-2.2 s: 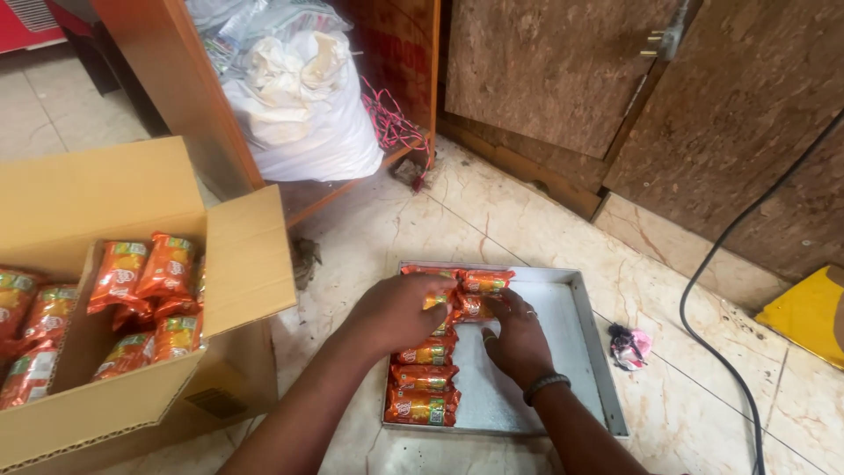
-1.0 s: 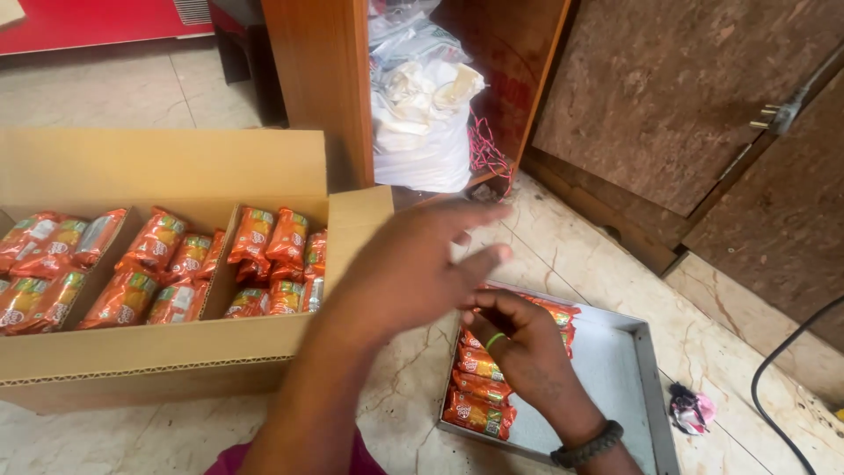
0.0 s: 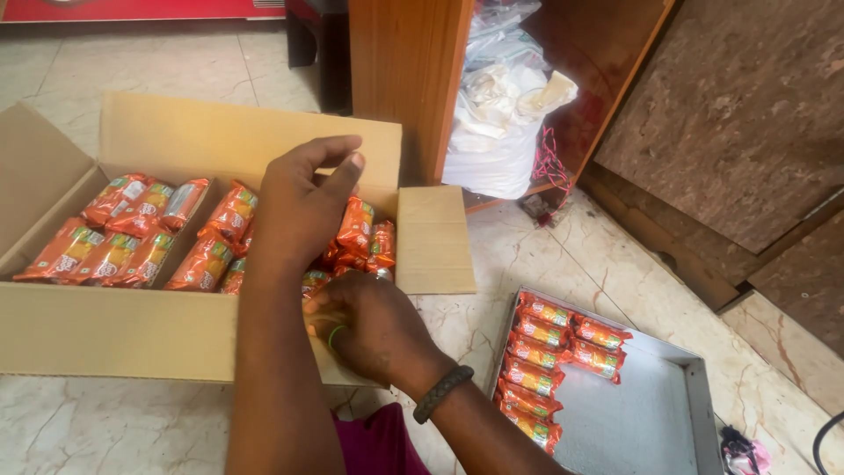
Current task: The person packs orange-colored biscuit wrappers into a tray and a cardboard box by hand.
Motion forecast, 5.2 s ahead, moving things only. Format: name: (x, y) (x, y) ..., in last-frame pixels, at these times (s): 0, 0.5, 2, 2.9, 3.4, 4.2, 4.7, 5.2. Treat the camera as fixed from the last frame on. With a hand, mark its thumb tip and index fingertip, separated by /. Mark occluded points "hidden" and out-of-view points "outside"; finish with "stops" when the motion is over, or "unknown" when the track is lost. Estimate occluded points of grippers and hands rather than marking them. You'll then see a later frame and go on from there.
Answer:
orange biscuit packet: (356, 224) (356, 224) (369, 215) (340, 215) (343, 208) (350, 203) stops
left hand: (358, 159)/(357, 141) (335, 191)/(338, 188) (352, 208)/(346, 209) (358, 221)/(338, 196) (335, 205)/(317, 179) (299, 192)/(301, 179) (303, 186)/(306, 173) (307, 179)/(312, 176)
right hand: (317, 329)/(314, 311) (338, 282)/(324, 268) (339, 248)/(351, 222) (359, 231)/(359, 218) (365, 233)/(386, 195) (363, 215)/(364, 200) (360, 212)/(374, 188) (362, 213)/(378, 187)

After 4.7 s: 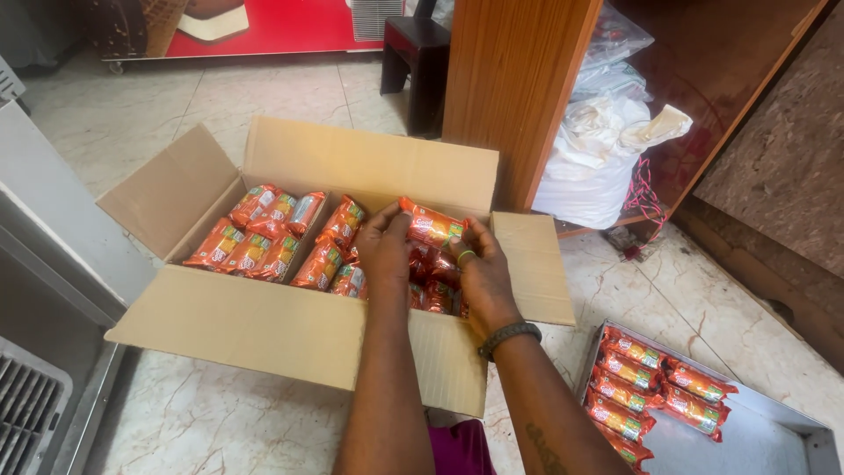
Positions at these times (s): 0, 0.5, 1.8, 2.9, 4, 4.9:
orange biscuit packet: (434, 226) (437, 225) (510, 253) (643, 319) (712, 406) (716, 407)
left hand: (406, 213)/(408, 201) (411, 207)/(414, 205) (481, 234)/(489, 217) (624, 317)/(630, 291) (705, 404)/(697, 365) (699, 394)/(686, 376)
right hand: (455, 241)/(466, 218) (456, 241)/(470, 217) (548, 252)/(537, 244) (690, 324)/(665, 300) (758, 420)/(741, 401) (762, 431)/(747, 404)

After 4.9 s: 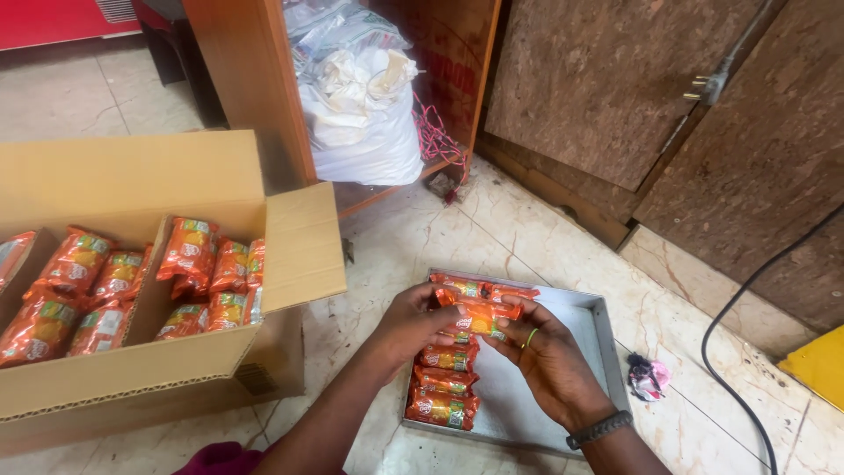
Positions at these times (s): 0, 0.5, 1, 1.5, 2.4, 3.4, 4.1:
orange biscuit packet: (479, 315) (480, 316) (484, 319) (489, 317) (527, 296) (528, 342) (528, 341)
left hand: (462, 310)/(460, 296) (460, 312)/(459, 296) (465, 306)/(465, 297) (458, 293)/(472, 295) (506, 301)/(494, 288) (505, 342)/(500, 347) (515, 337)/(509, 325)
right hand: (507, 323)/(501, 304) (511, 328)/(502, 305) (517, 315)/(507, 304) (522, 319)/(513, 301) (560, 306)/(555, 287) (550, 346)/(550, 334) (540, 351)/(543, 342)

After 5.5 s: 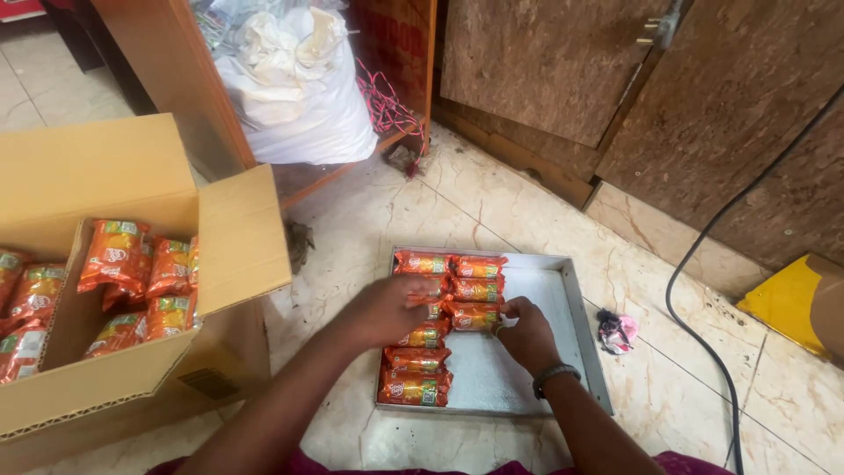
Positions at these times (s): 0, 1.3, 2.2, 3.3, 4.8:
orange biscuit packet: (475, 317) (475, 313) (453, 314) stops
orange biscuit packet: (115, 256) (115, 256) (115, 256) hidden (95, 223)
left hand: (428, 312)/(435, 286) (415, 326)/(419, 305) (364, 228)/(366, 200) outside outside
right hand: (492, 326)/(506, 313) (460, 352)/(453, 336) (402, 274)/(393, 244) (56, 298)/(50, 291) (43, 295)/(40, 236)

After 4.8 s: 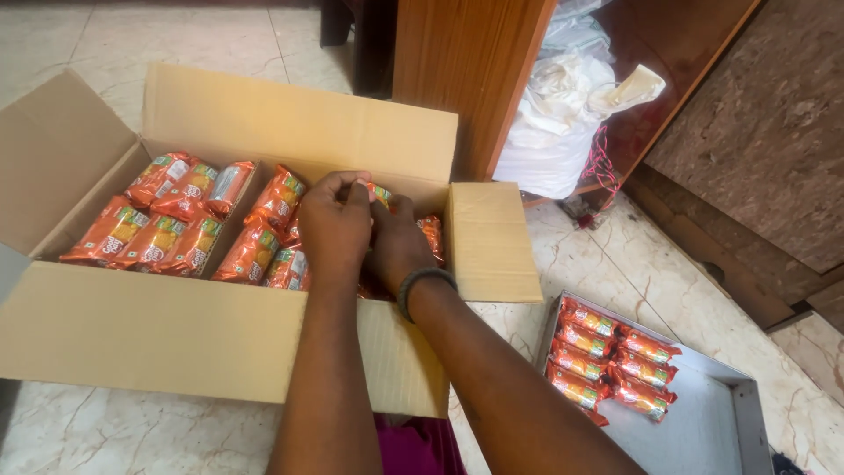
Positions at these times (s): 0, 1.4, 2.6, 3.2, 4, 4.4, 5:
orange biscuit packet: (374, 194) (390, 194) (398, 187) (387, 185) (452, 189) (568, 221) (645, 295)
left hand: (358, 184)/(365, 178) (381, 206)/(376, 186) (379, 184)/(360, 169) (378, 188)/(364, 169) (430, 173)/(441, 164) (568, 208)/(572, 204) (663, 286)/(655, 277)
right hand: (357, 248)/(366, 198) (389, 224)/(391, 182) (394, 208)/(409, 174) (411, 201)/(438, 166) (502, 209)/(494, 185) (640, 247)/(626, 221) (737, 322)/(711, 302)

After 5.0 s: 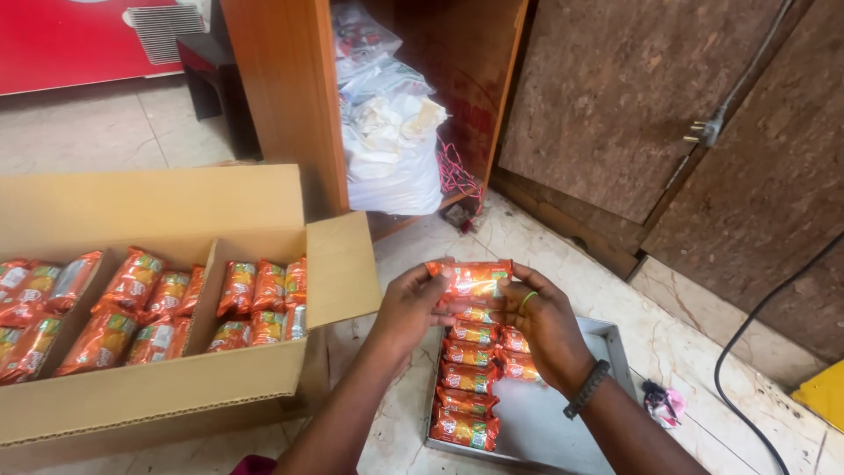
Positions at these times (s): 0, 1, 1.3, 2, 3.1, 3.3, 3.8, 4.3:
orange biscuit packet: (471, 281) (545, 332) (547, 353) (542, 376) (534, 387) stops
left hand: (446, 271)/(453, 264) (523, 326)/(512, 318) (522, 352)/(516, 341) (519, 381)/(512, 356) (512, 390)/(512, 374) (512, 390)/(519, 372) (511, 402)/(508, 394) (512, 410)/(505, 400)
right hand: (508, 284)/(496, 274) (578, 343)/(572, 337) (579, 355)/(569, 351) (557, 375)/(561, 373) (542, 391)/(550, 387) (540, 390)/(551, 380) (538, 388)/(556, 371) (543, 394)/(554, 370)

